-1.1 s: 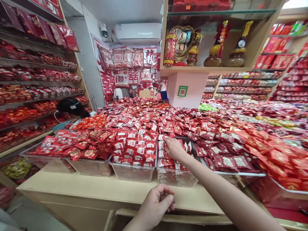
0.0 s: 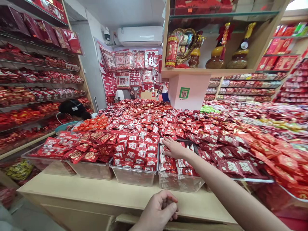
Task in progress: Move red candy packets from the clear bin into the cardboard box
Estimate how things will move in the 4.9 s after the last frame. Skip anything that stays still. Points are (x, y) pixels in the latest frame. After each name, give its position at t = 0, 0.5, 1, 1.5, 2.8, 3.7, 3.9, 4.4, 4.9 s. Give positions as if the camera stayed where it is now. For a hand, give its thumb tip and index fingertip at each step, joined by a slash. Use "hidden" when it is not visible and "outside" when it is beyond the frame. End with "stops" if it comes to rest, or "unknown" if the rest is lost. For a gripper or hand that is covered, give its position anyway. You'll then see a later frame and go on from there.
red and white candy packet: hidden hidden hidden hidden (177, 202) (171, 158) (169, 157) stops
right hand: (164, 153)/(161, 139) (180, 227)/(175, 227) unknown

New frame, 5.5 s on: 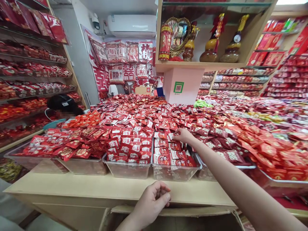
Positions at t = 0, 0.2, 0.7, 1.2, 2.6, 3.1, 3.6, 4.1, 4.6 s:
left hand: (171, 194)/(170, 193) (170, 195)/(170, 193) (170, 195)/(170, 193) (170, 196)/(171, 194) (160, 180)/(160, 177) (161, 182)/(161, 179) stops
right hand: (174, 138)/(175, 135) (171, 140)/(174, 134) (174, 139)/(176, 135) (175, 139)/(174, 136) (173, 146)/(173, 145) (176, 143)/(173, 145) (177, 145)/(174, 145) stops

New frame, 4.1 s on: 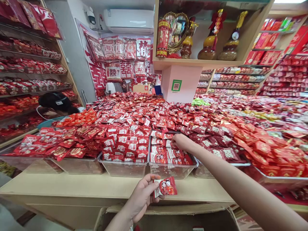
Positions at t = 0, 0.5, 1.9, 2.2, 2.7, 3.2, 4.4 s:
red and white cartoon couple candy packet: (166, 187) (166, 188) (166, 190) (167, 190) (167, 190) (166, 189) (158, 150)
right hand: (175, 143)/(173, 144) (174, 143)/(173, 144) (172, 146)/(171, 142) (172, 142)/(175, 143) (176, 155)/(174, 150) (174, 154)/(173, 151) (162, 148)/(162, 148)

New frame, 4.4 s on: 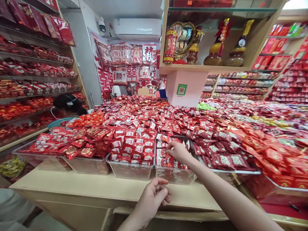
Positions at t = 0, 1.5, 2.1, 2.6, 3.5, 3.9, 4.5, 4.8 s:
red candy packet with white end: hidden hidden (175, 197) (173, 197) (177, 184) (169, 144) (165, 146) (165, 146)
left hand: (168, 189)/(168, 184) (170, 193)/(171, 191) (175, 196)/(172, 186) (173, 194)/(174, 196) (166, 184)/(167, 182) (168, 186)/(167, 184) (171, 192)/(171, 190) (172, 193)/(172, 191)

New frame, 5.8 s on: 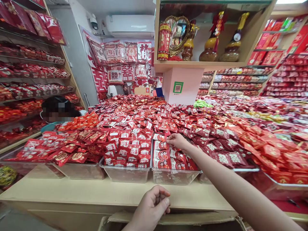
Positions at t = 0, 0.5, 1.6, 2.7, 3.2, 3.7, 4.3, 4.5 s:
right hand: (167, 142)/(168, 142) (171, 144)/(173, 146) (183, 145)/(181, 144) (182, 144)/(181, 143) (175, 149)/(174, 143) (171, 142)/(171, 139) (175, 140)/(174, 141) (176, 140)/(174, 142)

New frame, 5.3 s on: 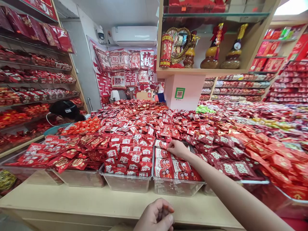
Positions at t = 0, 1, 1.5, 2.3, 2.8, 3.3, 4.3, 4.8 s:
red and white cartoon candy packet: hidden hidden hidden outside (181, 216) (174, 208) (185, 224) (185, 210)
small bunch of red candy packets: hidden hidden hidden outside (169, 214) (170, 209) (165, 212) (161, 203)
left hand: (176, 216)/(172, 214) (175, 217)/(174, 214) (172, 213)/(172, 211) (170, 215)/(180, 211) (179, 218)/(177, 208) (184, 226)/(179, 208) (178, 218)/(171, 203) (171, 205)/(168, 198)
right hand: (168, 148)/(169, 149) (173, 158)/(171, 160) unknown

